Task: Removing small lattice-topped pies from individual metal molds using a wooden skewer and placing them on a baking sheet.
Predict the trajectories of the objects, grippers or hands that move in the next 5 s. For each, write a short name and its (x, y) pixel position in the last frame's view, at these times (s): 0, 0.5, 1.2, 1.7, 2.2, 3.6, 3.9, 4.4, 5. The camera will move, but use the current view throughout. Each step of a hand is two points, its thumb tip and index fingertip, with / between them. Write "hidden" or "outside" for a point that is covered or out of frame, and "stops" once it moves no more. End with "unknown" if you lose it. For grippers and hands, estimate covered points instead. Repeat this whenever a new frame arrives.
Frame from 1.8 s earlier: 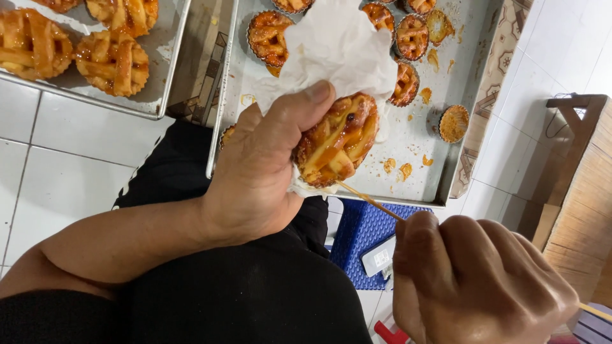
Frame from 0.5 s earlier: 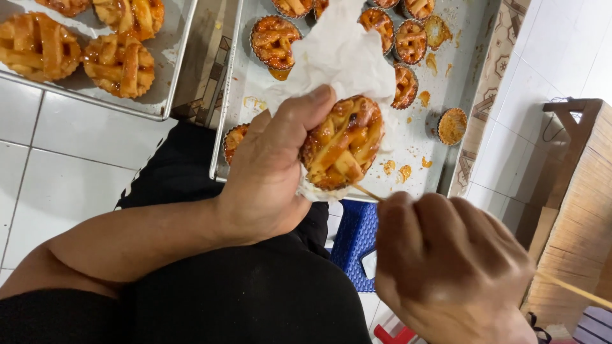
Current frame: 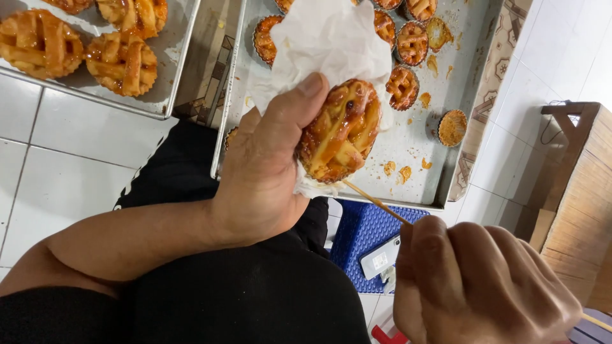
wooden skewer: (400, 218) (459, 245) (398, 250) (399, 250) (415, 232) (465, 253) (406, 221) (387, 218) (395, 232)
white paper tissue: (327, 53) (327, 57) (327, 64) (336, 67) (326, 55) (331, 76) (314, 61) (318, 71) (308, 61)
lattice pie with dark spot: (340, 131) (342, 133) (357, 134) (357, 143) (347, 133) (354, 150) (342, 134) (346, 147) (340, 137)
fluted metal mold: (338, 133) (339, 135) (351, 137) (352, 145) (344, 136) (350, 152) (338, 136) (342, 149) (337, 139)
left hand: (339, 155)/(322, 87) (341, 144)/(337, 108) (315, 117)/(348, 110) (314, 130)/(341, 118) (299, 129)/(321, 101) (319, 117)/(365, 136) (315, 163)/(317, 126) (320, 118)/(373, 142) (300, 131)/(315, 110)
right hand: (444, 221)/(427, 242) (389, 189)/(394, 226) (360, 231)/(369, 197) (375, 232)/(394, 202) (433, 232)/(434, 233) (413, 202)/(403, 241) (436, 243)/(426, 244) (442, 238)/(405, 248) (427, 255)/(420, 270)

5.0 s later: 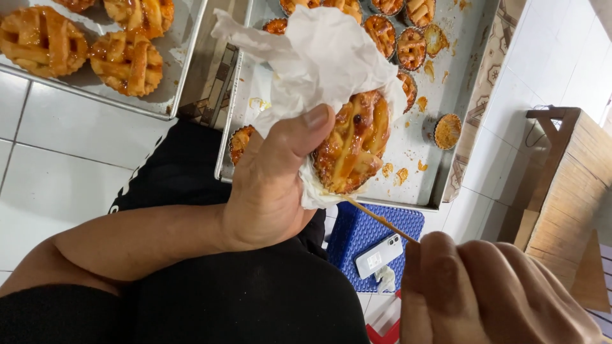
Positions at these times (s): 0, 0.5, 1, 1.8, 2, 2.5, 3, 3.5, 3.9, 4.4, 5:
wooden skewer: (404, 234) (418, 240) (409, 216) (421, 210) (424, 210) (474, 254) (412, 224) (432, 209) (435, 214) (460, 236) (476, 236)
white paper tissue: (323, 69) (324, 66) (339, 77) (334, 85) (336, 88) (333, 99) (342, 100) (344, 99) (376, 106) (407, 125) (421, 124)
lattice pie with dark spot: (352, 142) (349, 141) (346, 150) (331, 160) (332, 164) (326, 173) (333, 175) (327, 177) (358, 181) (389, 199) (412, 206)
fluted metal mold: (349, 144) (346, 143) (344, 151) (330, 161) (331, 165) (326, 173) (333, 175) (327, 175) (344, 175) (366, 176) (391, 176)
left hand: (313, 136)/(329, 115) (321, 132)/(364, 117) (318, 108)/(372, 117) (295, 128)/(307, 120) (302, 130)/(313, 125) (307, 135)/(319, 150) (320, 123)/(318, 154) (310, 141)/(320, 133) (344, 167)/(354, 141) (366, 183)/(376, 164) (380, 171)/(395, 150)
right hand: (435, 256)/(428, 270) (425, 253)/(443, 253) (435, 207)/(433, 255) (438, 216)/(451, 235) (443, 209)/(453, 238) (437, 207)/(419, 257) (454, 237)/(439, 264) (438, 220)/(459, 218) (404, 194)/(419, 169) (428, 212)/(453, 189) (431, 245)/(466, 223)

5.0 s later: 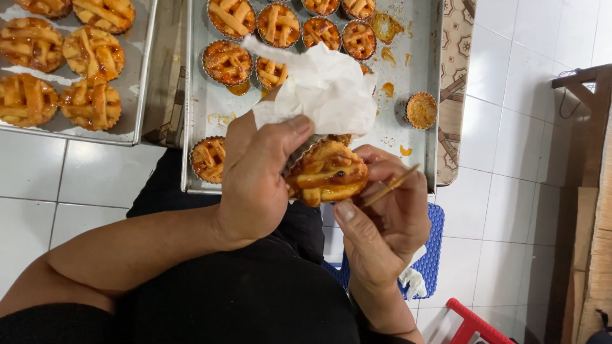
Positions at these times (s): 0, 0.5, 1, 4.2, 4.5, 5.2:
wooden skewer: (387, 189) (383, 186) (363, 176) hidden hidden (171, 23)
white paper tissue: (323, 94) (328, 88) (303, 70) hidden outside (145, 8)
fluted metal mold: (311, 151) (319, 142) (300, 135) hidden outside (160, 9)
left hand: (300, 149)/(305, 125) (306, 137)/(316, 117) (275, 115)/(293, 96) unknown
right hand: (345, 207)/(375, 178) (344, 192)/(370, 159) (359, 183)/(347, 154) unknown

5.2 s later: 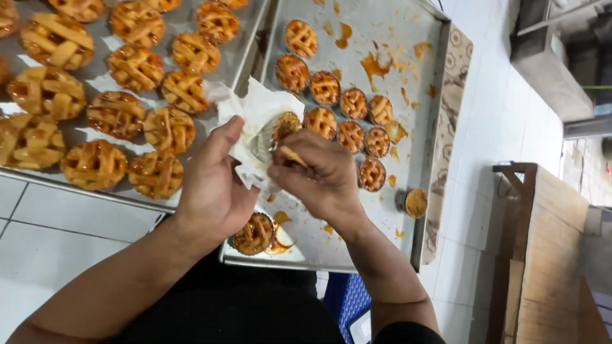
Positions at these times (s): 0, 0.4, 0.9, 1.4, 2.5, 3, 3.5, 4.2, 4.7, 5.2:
wooden skewer: (293, 156) (402, 180) (406, 219) (481, 251) (406, 206) (402, 187) (399, 173) (416, 217) (441, 279) (433, 290)
white paper tissue: (256, 124) (298, 163) (333, 185) (352, 197) (224, 170) (250, 168) (277, 174) (344, 189) (317, 178) (325, 192)
fluted metal mold: (277, 136) (359, 170) (378, 212) (449, 237) hidden hidden hidden hidden (403, 212) (403, 212)
lattice pie in fluted mold: (371, 174) (371, 174) (371, 174) (371, 174) (374, 167) (374, 170) (374, 169) (382, 206) (322, 222) (337, 246)
left hand: (237, 119)/(251, 124) (276, 143)/(294, 135) (354, 205)/(351, 181) (359, 206)/(334, 180) (223, 167)/(228, 141) (254, 173)/(258, 137) (280, 173)/(284, 151) (346, 179)/(361, 181) (296, 241)/(316, 182) (335, 212)/(327, 229)
right hand: (267, 169)/(273, 167) (375, 178)/(369, 175) (385, 211)/(383, 218) (458, 242)/(455, 244) (359, 178)/(381, 163) (362, 181)/(379, 170) (357, 177)/(380, 174) (354, 222)/(385, 178) (416, 261)/(412, 258) (407, 266)/(396, 262)

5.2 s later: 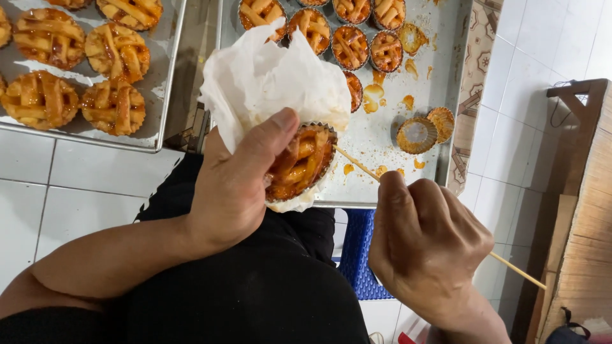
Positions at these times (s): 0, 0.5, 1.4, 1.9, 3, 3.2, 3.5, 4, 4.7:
wooden skewer: (435, 213) (412, 199) (452, 237) (436, 223) (448, 233) (443, 234) (402, 215) (469, 243) (453, 250)
white paper tissue: (275, 91) (260, 98) (292, 102) (307, 114) (312, 119) (309, 122) (300, 105) (327, 148) (309, 113)
lattice pie in fluted mold: (299, 162) (289, 167) (301, 178) (293, 187) (296, 190) (298, 188) (292, 178) (311, 218) (303, 190)
left hand: (291, 117)/(286, 143) (279, 136)/(257, 87) (260, 149)/(283, 113) (309, 170)/(312, 171) (326, 148)/(274, 191) (321, 152)/(308, 191) (307, 128)/(296, 157) (346, 188)/(319, 220) (287, 168)/(318, 138)
right hand: (403, 188)/(388, 183) (394, 188)/(377, 188) (409, 200)/(400, 206) (398, 201)/(384, 199) (408, 206)/(394, 208) (395, 205)/(382, 210) (435, 212)/(421, 216) (395, 196)/(383, 200) (411, 214)/(409, 224)

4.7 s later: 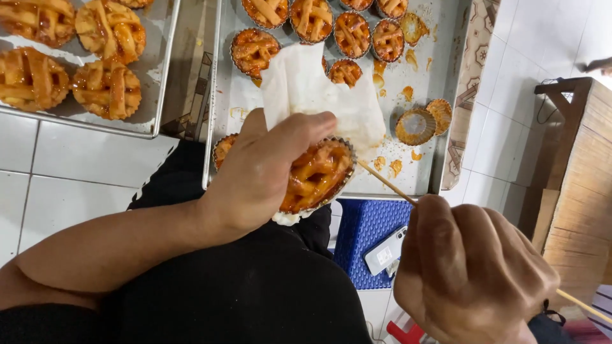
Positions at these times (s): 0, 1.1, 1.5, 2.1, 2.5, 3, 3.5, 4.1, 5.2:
wooden skewer: (469, 235) (464, 234) (474, 249) (462, 231) (453, 224) (460, 236) (458, 230) (460, 230) (450, 222)
white paper tissue: (320, 97) (327, 117) (341, 126) (311, 99) (325, 118) (300, 102) (328, 108) (340, 135) (323, 119)
lattice pie in fluted mold: (316, 175) (315, 183) (327, 191) (301, 172) (307, 184) (291, 165) (307, 179) (312, 194) (302, 183)
left hand: (295, 154)/(328, 124) (345, 146)/(306, 191) (361, 155)/(298, 192) (324, 129)/(320, 141) (329, 145)/(300, 194) (306, 121)/(297, 153) (311, 153)/(325, 113) (343, 163)/(294, 193) (326, 138)/(305, 187)
right hand: (425, 199)/(423, 210) (413, 203)/(396, 201) (413, 208)/(409, 220) (412, 185)/(405, 202) (406, 198)/(395, 201) (434, 208)/(415, 218) (409, 193)/(400, 200) (391, 191)/(385, 207) (404, 196)/(385, 198)

